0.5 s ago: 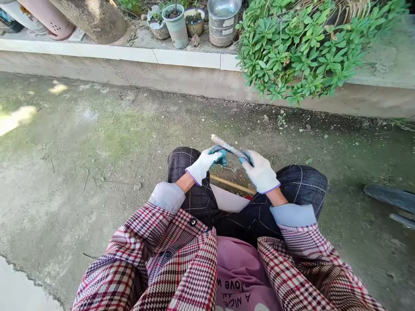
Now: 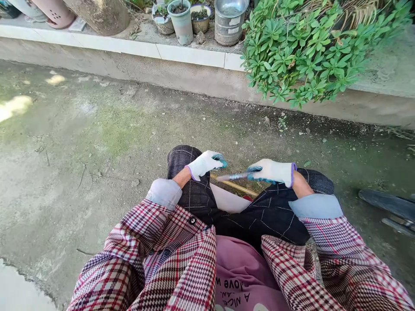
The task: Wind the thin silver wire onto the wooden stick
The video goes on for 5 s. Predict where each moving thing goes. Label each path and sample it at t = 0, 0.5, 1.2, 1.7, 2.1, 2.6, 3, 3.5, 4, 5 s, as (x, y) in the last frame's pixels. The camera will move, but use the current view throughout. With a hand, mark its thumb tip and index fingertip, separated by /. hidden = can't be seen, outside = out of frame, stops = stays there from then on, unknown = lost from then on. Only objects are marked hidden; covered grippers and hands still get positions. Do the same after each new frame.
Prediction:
wooden stick with wire coil: (239, 176) (236, 164) (238, 158) (238, 150) (235, 177) (235, 153) (237, 177) (243, 147) (235, 160) (236, 154)
thin silver wire: (233, 175) (234, 164) (235, 157) (234, 150) (232, 176) (232, 152) (233, 176) (239, 148) (233, 160) (233, 153)
left hand: (225, 166)/(223, 168) (226, 160)/(224, 162) (227, 162)/(227, 164) (226, 164)/(231, 164) (224, 162)/(223, 164) (225, 164)/(231, 162) (225, 164)/(224, 166) (227, 163)/(231, 163) (225, 165)/(227, 166) (225, 167)/(231, 167)
right hand: (249, 177)/(249, 178) (245, 170)/(245, 171) (245, 164)/(244, 167) (243, 156)/(242, 156) (247, 178)/(245, 177) (240, 160)/(241, 161) (243, 176)/(243, 179) (245, 154)/(242, 159) (242, 166)/(246, 169) (238, 159)/(242, 163)

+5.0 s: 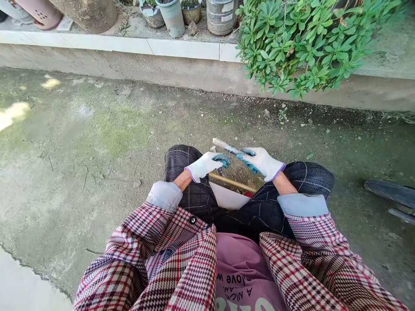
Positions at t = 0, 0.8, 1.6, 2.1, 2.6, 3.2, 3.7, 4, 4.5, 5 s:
wooden stick with wire coil: (235, 151) (233, 155) (240, 154) (240, 152) (236, 174) (240, 148) (238, 149) (240, 151) (236, 159) (236, 173)
thin silver wire: (231, 150) (231, 154) (236, 153) (236, 152) (232, 174) (236, 148) (235, 148) (236, 149) (233, 159) (233, 173)
left hand: (224, 165)/(230, 164) (226, 164)/(231, 157) (225, 165)/(228, 166) (224, 167)/(230, 166) (223, 164)/(222, 167) (222, 169)/(226, 166) (224, 162)/(230, 147) (227, 163)/(232, 163) (225, 167)/(230, 167) unknown
right hand: (237, 156)/(241, 160) (235, 161)/(239, 164) (241, 157)/(238, 164) (242, 158)/(246, 160) (242, 176)/(245, 175) (241, 152)/(239, 156) (238, 154)/(239, 158) (240, 155)/(238, 159) (242, 164)/(246, 166) (242, 176)/(240, 176)

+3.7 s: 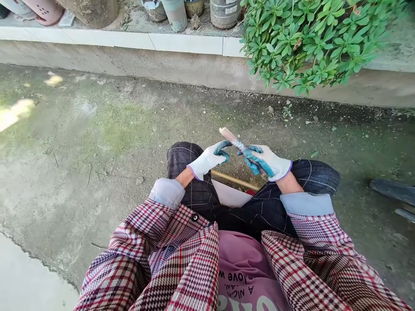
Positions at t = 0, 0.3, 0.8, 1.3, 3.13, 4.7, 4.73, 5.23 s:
wooden stick with wire coil: (241, 147) (243, 149) (238, 157) (239, 171) (240, 172) (246, 146) (244, 147) (236, 171)
thin silver wire: (237, 146) (239, 147) (235, 156) (235, 171) (236, 172) (240, 146) (240, 146) (233, 171)
left hand: (226, 160)/(232, 144) (230, 160)/(235, 161) (227, 165)/(232, 165) unknown
right hand: (241, 152)/(241, 155) (243, 153)/(241, 157) (245, 162)/(248, 164) (244, 174)/(242, 174) (246, 176)/(249, 175) (245, 151)/(245, 154) (245, 152)/(244, 155) (242, 177)/(244, 176)

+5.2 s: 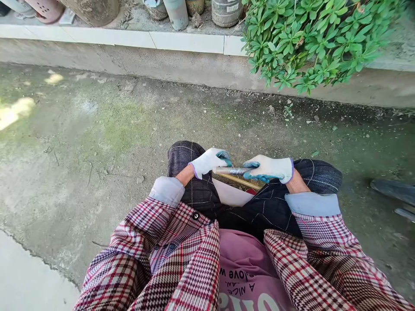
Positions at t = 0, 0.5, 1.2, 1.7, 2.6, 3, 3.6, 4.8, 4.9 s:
wooden stick with wire coil: (237, 170) (242, 148) (257, 137) (264, 128) (277, 135) (282, 138) (287, 158) (309, 136) (311, 135)
thin silver wire: (234, 170) (237, 149) (246, 143) (252, 134) (262, 146) (268, 147) (269, 154) (284, 156) (286, 156)
left hand: (227, 164)/(227, 165) (231, 162)/(235, 160) (235, 162)/(233, 162) (239, 151)/(241, 153) (249, 163)/(246, 161) (253, 162)/(246, 156) (242, 156)/(234, 149) (258, 176)/(255, 162) (257, 176)/(256, 161)
right hand: (243, 176)/(245, 175) (241, 156)/(245, 159) (256, 141)/(252, 144) (263, 140)/(257, 141) (273, 153)/(262, 151) (279, 158)/(265, 155) (284, 177)/(268, 171) (301, 169)/(277, 163) (301, 170)/(278, 164)

